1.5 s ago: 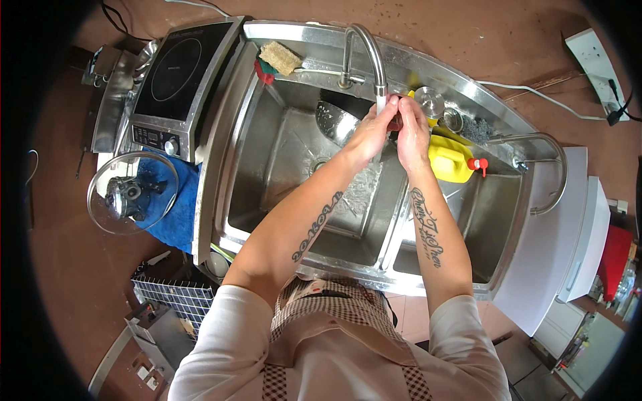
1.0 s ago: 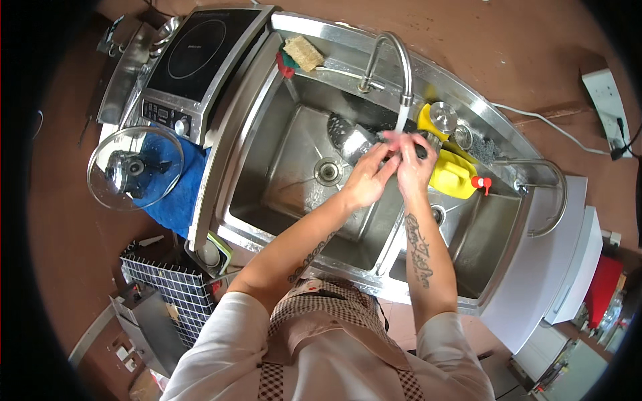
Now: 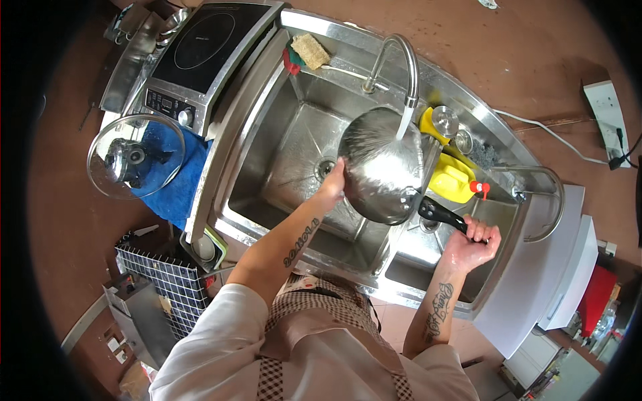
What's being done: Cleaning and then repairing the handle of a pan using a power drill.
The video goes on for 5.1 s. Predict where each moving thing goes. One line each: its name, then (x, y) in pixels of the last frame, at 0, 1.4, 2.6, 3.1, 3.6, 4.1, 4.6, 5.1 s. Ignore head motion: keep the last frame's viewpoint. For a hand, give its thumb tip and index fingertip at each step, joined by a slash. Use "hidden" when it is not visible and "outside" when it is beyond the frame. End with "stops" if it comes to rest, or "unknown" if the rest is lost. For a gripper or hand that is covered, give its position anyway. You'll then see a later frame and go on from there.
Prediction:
steel pan with black handle: (382, 166) (401, 176) (367, 169) (328, 173) (339, 159) (336, 146) (367, 159) (364, 152)
left hand: (344, 157)/(346, 165) (370, 176)/(353, 165) (370, 149)/(361, 147) (294, 183)/(295, 168) (295, 184)/(295, 161) (317, 174)/(301, 161) (337, 205)/(340, 198) (319, 183)/(318, 165)
right hand: (497, 230)/(486, 244) (506, 238)/(495, 252) (397, 225)/(400, 225) (339, 206)/(333, 196) (380, 98)/(383, 112) (374, 188)/(380, 204) (378, 253)/(380, 241) (379, 248)/(380, 240)

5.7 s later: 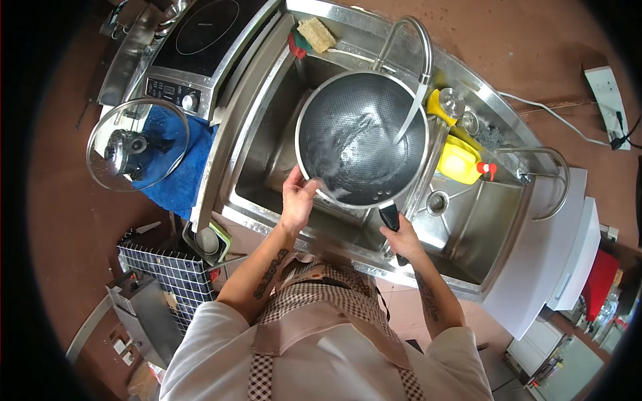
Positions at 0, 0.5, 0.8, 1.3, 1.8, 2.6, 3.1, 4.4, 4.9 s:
steel pan with black handle: (361, 139) (355, 153) (374, 154) (355, 166) (357, 161) (347, 165) (333, 163) (328, 165) (327, 168)
left hand: (320, 181)/(318, 164) (313, 190)/(311, 177) (326, 178)/(325, 169) (339, 174)/(352, 166) (320, 180)/(335, 174) (312, 182)/(327, 176) (316, 176)/(319, 162) (308, 195)/(310, 173) (301, 204)/(307, 182)
right hand: (382, 229)/(388, 221) (386, 242)/(393, 238) (392, 250)/(404, 237) (398, 247)/(410, 225) (397, 248)/(410, 237) (392, 248)/(402, 229) (373, 248)/(389, 241) (374, 246)/(395, 238) (375, 246)/(396, 240)

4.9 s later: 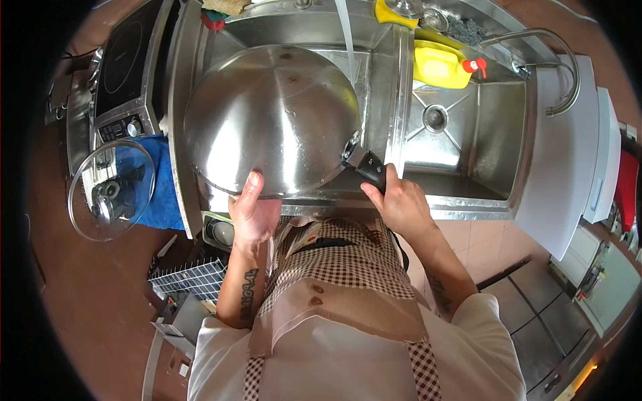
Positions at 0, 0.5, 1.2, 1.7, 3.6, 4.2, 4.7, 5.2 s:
steel pan with black handle: (273, 122) (272, 120) (273, 116) (271, 126) (538, 294) (571, 275) (585, 266) (592, 253)
left hand: (250, 174)/(257, 147) (235, 194)/(252, 165) (302, 150)/(303, 148) (306, 187)/(300, 180) (508, 315)/(510, 311) (561, 280)/(561, 277) (576, 273)/(576, 271) (587, 259)/(586, 258)
right hand: (364, 188)/(390, 173) (365, 191)/(392, 177) (337, 110)/(334, 121) outside (483, 325)/(484, 319) (467, 310)/(463, 308) (562, 307)/(561, 305) (577, 279)/(576, 279)

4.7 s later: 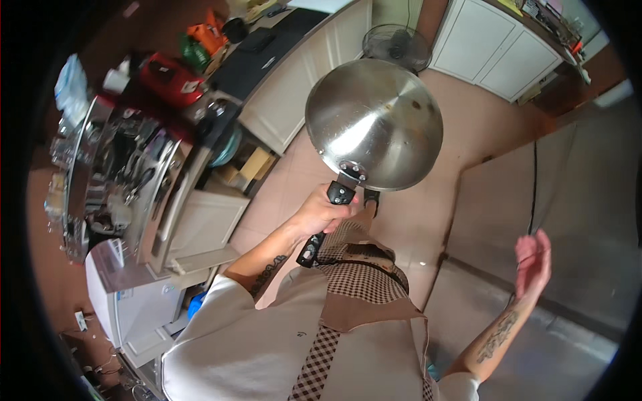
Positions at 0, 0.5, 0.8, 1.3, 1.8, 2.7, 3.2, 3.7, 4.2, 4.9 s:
steel pan with black handle: (374, 125) (438, 30) (439, 22) (453, 21) (446, 29) (441, 86) (452, 67) (460, 31) (470, 29) (475, 31)
blue and red cordless drill: hidden hidden hidden hidden (492, 28) (468, 62) (521, 38) (511, 31) stops
white cabinet door: (469, 40) (469, 40) (469, 40) (491, 21) (511, 10) stops
left hand: (351, 214)/(353, 204) (438, 62)/(433, 63) (458, 45)/(453, 47) (480, 43)/(476, 44) (478, 53)/(474, 53) (480, 96)/(479, 96) (479, 83)/(484, 83) (495, 52)/(490, 53) (510, 48)/(503, 49) (512, 47)/(505, 46)
right hand: (532, 246)/(530, 237) (530, 80)/(533, 80) (519, 41)/(525, 42) (516, 39)/(519, 41) (498, 54)/(496, 51) (473, 67)/(469, 59) (523, 41)/(515, 33) (518, 32)/(513, 29) (527, 35)/(522, 31) (530, 40)/(523, 37)

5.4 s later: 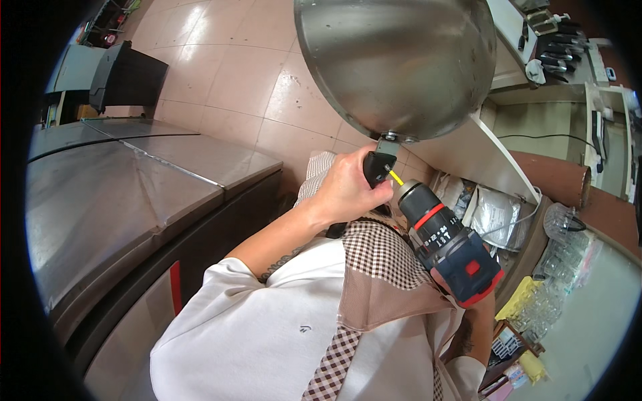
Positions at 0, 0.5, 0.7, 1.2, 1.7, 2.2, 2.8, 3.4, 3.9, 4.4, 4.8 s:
steel pan with black handle: (395, 60) (431, 82) (428, 85) (429, 95) (437, 109) (417, 104) (438, 115) (435, 119) (422, 114) (427, 118) (423, 120)
blue and red cordless drill: (449, 246) (444, 257) (433, 260) (433, 263) (435, 267) (428, 275) (413, 280) (414, 274) (419, 269) stops
left hand: (389, 186)/(387, 166) (380, 191)/(380, 174) (377, 191)/(377, 165) (372, 196)/(375, 168) (371, 200)/(376, 174) (370, 202)/(374, 169) (370, 205)/(375, 175) (371, 204)/(377, 176) (372, 199)/(376, 163) (373, 197)/(376, 162) (370, 199)/(375, 166)
right hand: (435, 279)/(443, 249) (446, 275)/(455, 237) (440, 282)/(448, 248) (433, 285)/(442, 249) (440, 283)/(447, 252) (433, 291)/(440, 254) (444, 278)/(443, 252) (449, 270)/(444, 252) (422, 291)/(428, 251) (423, 288)/(434, 250) (425, 284)/(433, 249)

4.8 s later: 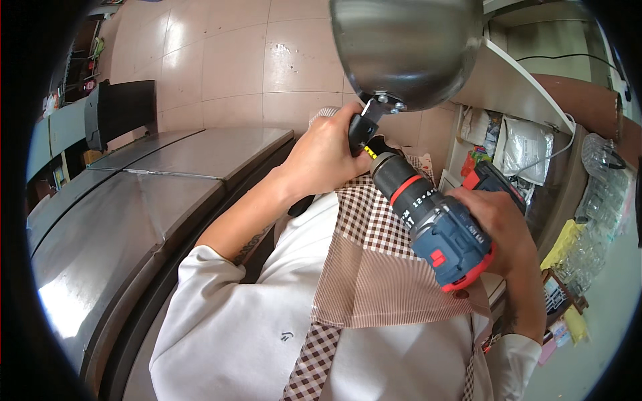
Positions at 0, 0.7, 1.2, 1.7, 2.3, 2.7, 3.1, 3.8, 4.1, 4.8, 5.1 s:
steel pan with black handle: (406, 46) (414, 54) (350, 37) (345, 33) (277, 47) (296, 96) (304, 129) (305, 113) (302, 113) (272, 110) (269, 106)
blue and red cordless drill: (439, 227) (446, 227) (489, 223) (482, 215) (474, 229) (460, 172) (475, 157) (466, 157) (486, 145) hidden hidden
white cabinet door: (506, 88) (506, 88) (506, 88) (506, 88) (506, 88) (506, 88) (506, 88) (506, 88) (506, 88) (566, 108) (523, 123)
left hand: (364, 155)/(362, 115) (361, 163)/(362, 125) (346, 154)/(347, 115) (321, 111)/(328, 119) (296, 108)/(292, 111) (295, 124)/(291, 131) (294, 138)/(295, 142) (294, 131)/(296, 135) (292, 131)/(294, 137) (278, 117)/(274, 122) (271, 115)/(266, 118)
right hand: (445, 253)/(451, 208) (457, 236)/(457, 201) (483, 235)/(482, 226) (462, 229)/(469, 219) (457, 226)/(456, 228) (447, 178)/(450, 181) (466, 159)/(467, 162) (462, 160)/(463, 166) (447, 144)/(446, 143) (476, 88)/(481, 92) (464, 140)/(472, 150)

